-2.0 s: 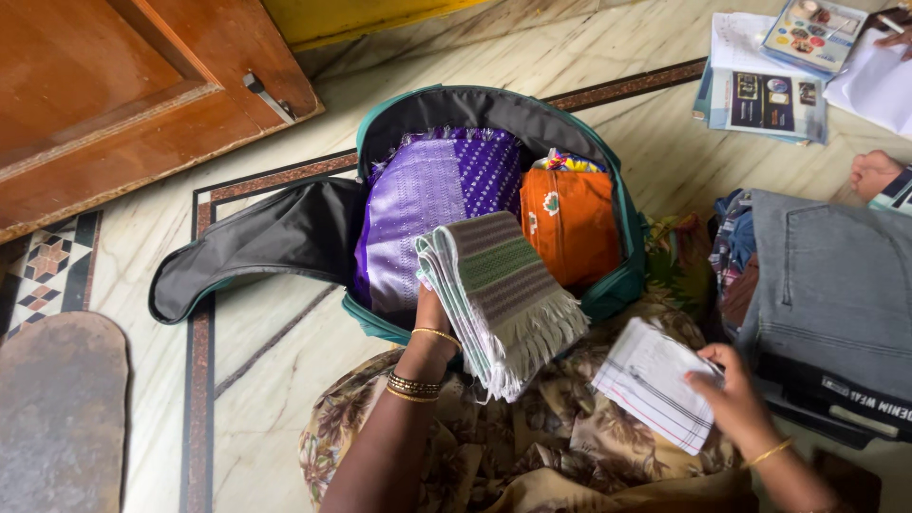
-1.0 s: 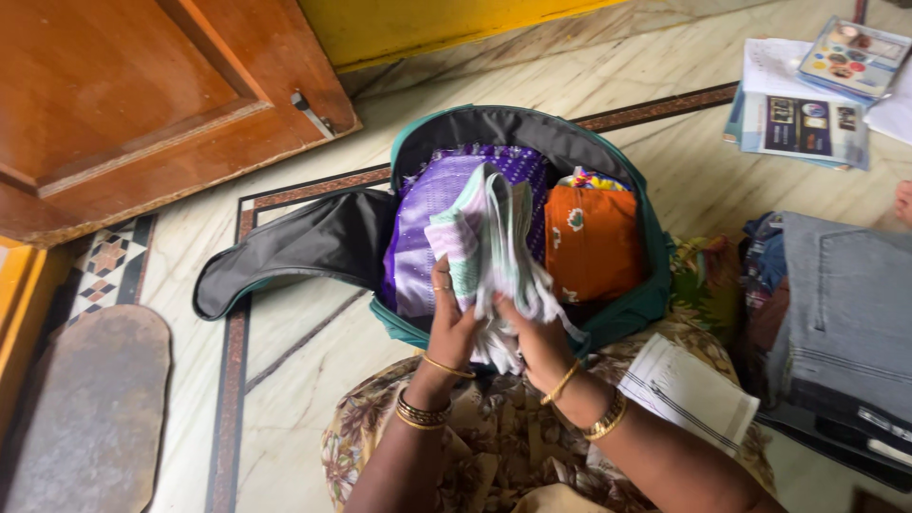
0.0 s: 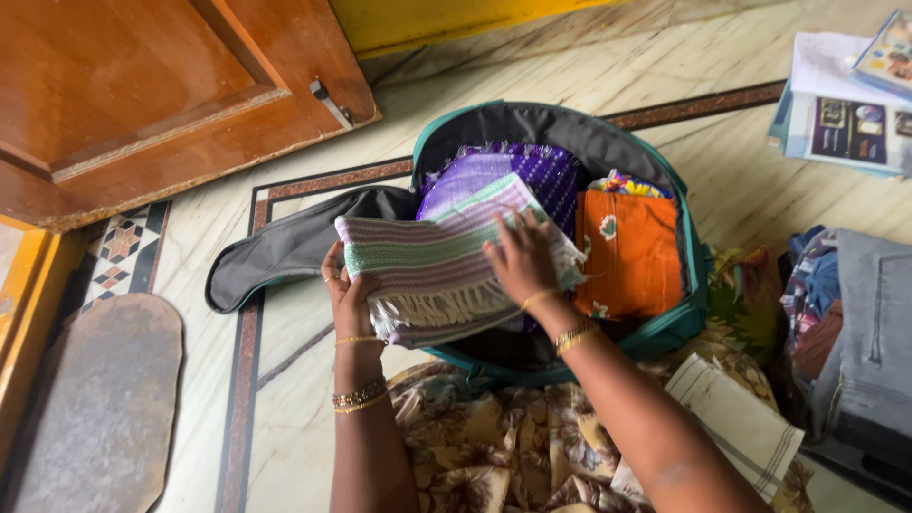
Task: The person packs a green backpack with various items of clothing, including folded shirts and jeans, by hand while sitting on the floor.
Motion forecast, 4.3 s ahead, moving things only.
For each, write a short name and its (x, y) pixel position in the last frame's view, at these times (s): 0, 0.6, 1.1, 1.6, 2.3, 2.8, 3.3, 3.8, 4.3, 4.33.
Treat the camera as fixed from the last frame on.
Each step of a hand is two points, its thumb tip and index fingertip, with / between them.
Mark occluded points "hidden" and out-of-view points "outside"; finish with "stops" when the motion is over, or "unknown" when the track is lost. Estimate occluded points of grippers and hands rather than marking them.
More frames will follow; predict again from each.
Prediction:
striped fringed towel: (453, 268) (488, 242) (498, 245) (610, 227) (669, 226) (674, 230) (661, 235) (660, 226) (646, 244) (646, 244)
left hand: (374, 276)/(343, 241) (535, 274)/(504, 221) (471, 262)/(433, 249) (572, 258)/(553, 203) (641, 232)/(648, 187) (706, 256)/(702, 225) (678, 280)/(671, 240) (681, 273)/(680, 235) (603, 344)/(608, 332) (603, 347)/(603, 331)
right hand: (485, 250)/(488, 220) (528, 253)/(525, 217) (534, 246)/(557, 220) (639, 247)/(648, 225) (707, 212)/(740, 186) (729, 230)/(762, 205) (687, 232)/(694, 209) (694, 223)/(700, 202) (745, 371)/(751, 329) (745, 385)/(753, 342)

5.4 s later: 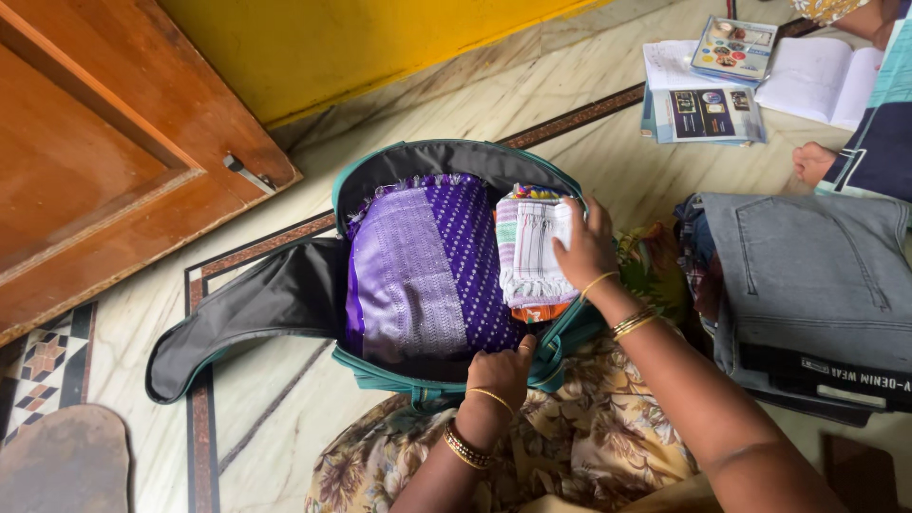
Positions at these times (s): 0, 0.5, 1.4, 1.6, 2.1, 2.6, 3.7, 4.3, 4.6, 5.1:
phone in brown flip case: (859, 473) (859, 473) (859, 473) (859, 473) (860, 475) (839, 487) (854, 498) (858, 499) (858, 499) (867, 503)
right hand: (554, 240)/(571, 199) (510, 262)/(533, 212) (633, 410)/(628, 371) (775, 452)/(780, 431) (812, 482)/(899, 486) (824, 499)/(858, 495) (825, 496)/(882, 487) (763, 486)/(771, 460) (772, 490)/(761, 461) outside/(769, 495)

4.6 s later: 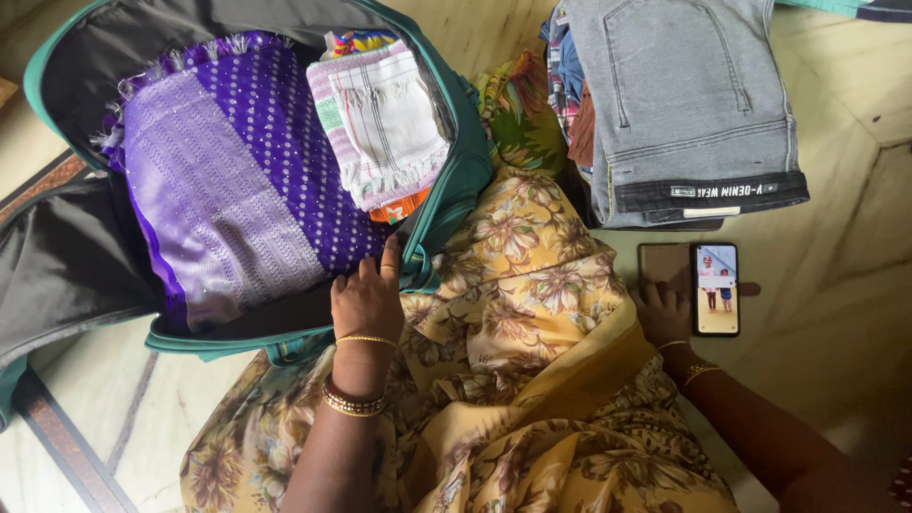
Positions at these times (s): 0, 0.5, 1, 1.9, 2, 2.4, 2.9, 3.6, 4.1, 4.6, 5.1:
folded grey jeans with shirts: (684, 103) (684, 103) (684, 103) (666, 91) (664, 82) (673, 61) (617, 172) (552, 296) (224, 183) (221, 206) (177, 202)
phone in brown flip case: (707, 289) (712, 290) (695, 307) (710, 263) stops
left hand: (380, 284)/(390, 235) (379, 285)/(387, 241) (377, 291)/(383, 247) (579, 204)/(562, 168) (581, 195)/(571, 174) (555, 146)/(578, 148) (500, 117)/(564, 107) (293, 258)/(390, 195) outside/(92, 205) (132, 260)/(153, 240) (123, 296)/(129, 277)
right hand: (643, 303)/(633, 283) (658, 329)/(642, 308) (667, 286)/(689, 243) (647, 191)/(657, 145) (651, 175)/(664, 133) (699, 135)/(708, 100) (558, 311)/(544, 293) (664, 219)/(664, 186) (365, 76)/(342, 83) (283, 128)/(283, 138) (237, 145)/(234, 63)

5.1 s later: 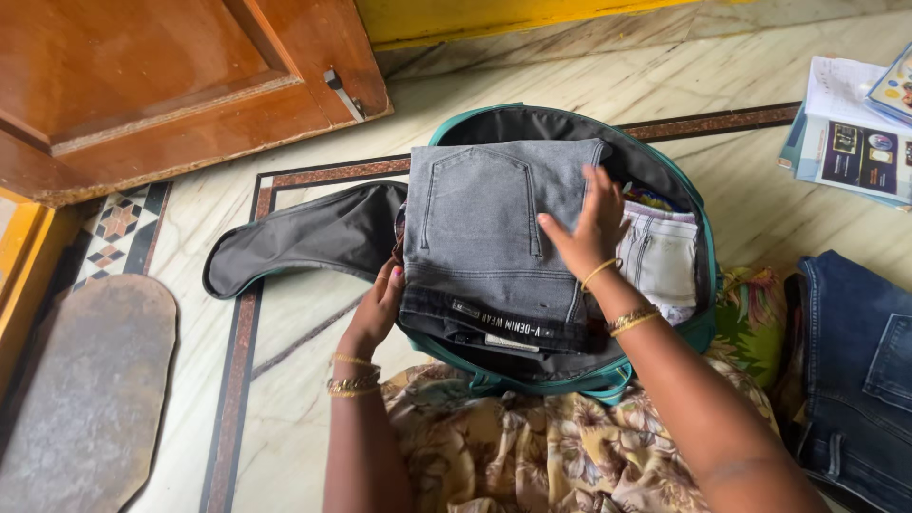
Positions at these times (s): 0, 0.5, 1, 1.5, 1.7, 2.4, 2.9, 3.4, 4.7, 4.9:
folded grey jeans with shirts: (499, 239) (500, 239) (505, 238) (521, 244) (514, 258) (514, 270) (517, 269) (495, 244) (487, 239) (487, 239)
left hand: (398, 269)/(399, 255) (377, 300)/(395, 322) (436, 297)/(423, 279) (456, 151)/(449, 153) (433, 160)/(428, 156) (464, 190)/(453, 174) (464, 177)/(454, 173) (518, 225)/(500, 182) (778, 320)/(786, 283) (854, 369)/(831, 350)
right hand: (541, 218)/(586, 170) (426, 323)/(405, 297) (461, 283)/(434, 261) (450, 203)/(451, 165) (453, 209)/(457, 177) (499, 189)/(528, 158) (511, 182)/(532, 157) (499, 308)/(521, 244) (842, 428)/(903, 398) (820, 489)/(889, 443)

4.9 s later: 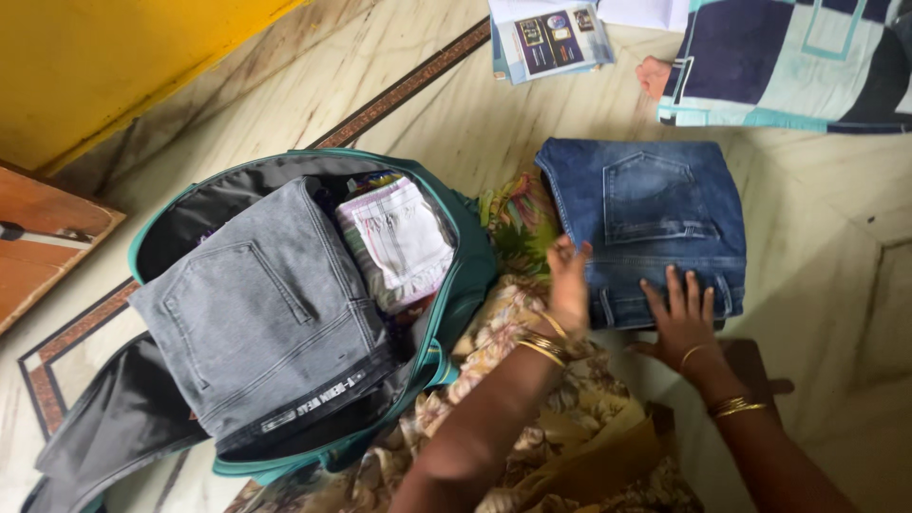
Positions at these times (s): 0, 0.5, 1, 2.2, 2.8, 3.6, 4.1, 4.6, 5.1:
folded blue jeans: (644, 228) (643, 226) (647, 224) (611, 318) (437, 370) (258, 373) (269, 364) (269, 367) (270, 356)
left hand: (586, 245)/(572, 235) (574, 273)/(573, 276) (582, 258)/(591, 257) (496, 361)/(539, 352) (234, 448)/(301, 397) (146, 377)/(163, 364) (174, 373)/(182, 360) (165, 382)/(172, 362) (170, 377)/(117, 351)
right hand: (629, 344)/(646, 278) (673, 300)/(673, 266) (635, 297)/(666, 267) unknown

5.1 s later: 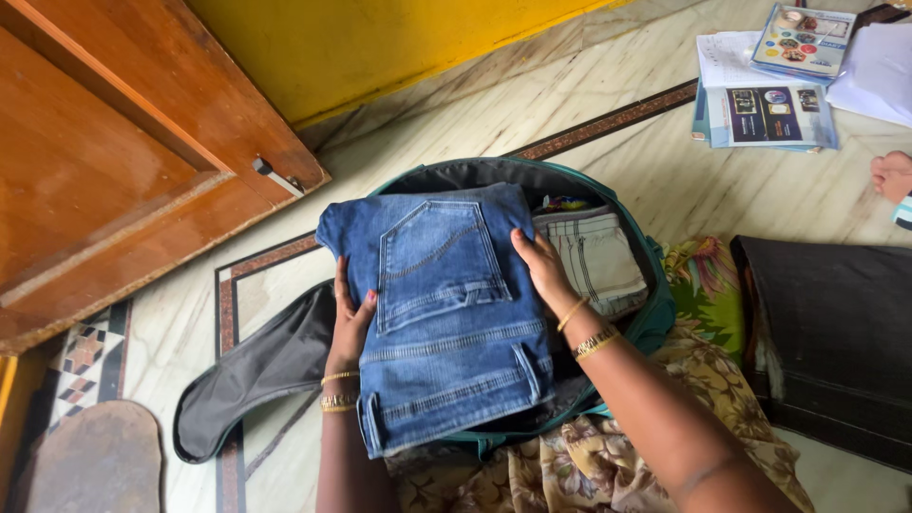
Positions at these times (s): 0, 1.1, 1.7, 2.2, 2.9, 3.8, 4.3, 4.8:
folded blue jeans: (442, 311) (435, 292) (430, 285) (430, 285) (430, 285) (430, 285) (430, 285) hidden
folded charcoal jeans: (832, 342) (832, 342) (832, 342) (832, 342) (832, 342) outside (589, 240) (407, 308)
left hand: (376, 295)/(342, 259) (459, 235)/(436, 201) (444, 240)/(426, 204) (452, 237)/(433, 203) (443, 244)/(425, 213) (441, 246)/(426, 216) (362, 259)/(427, 195) (293, 315)/(327, 258)
right hand: (517, 237)/(505, 231) (432, 420)/(414, 357) (665, 402)/(686, 371) outside (823, 424)/(824, 383) outside (645, 323)/(655, 326) (398, 431)/(379, 409)

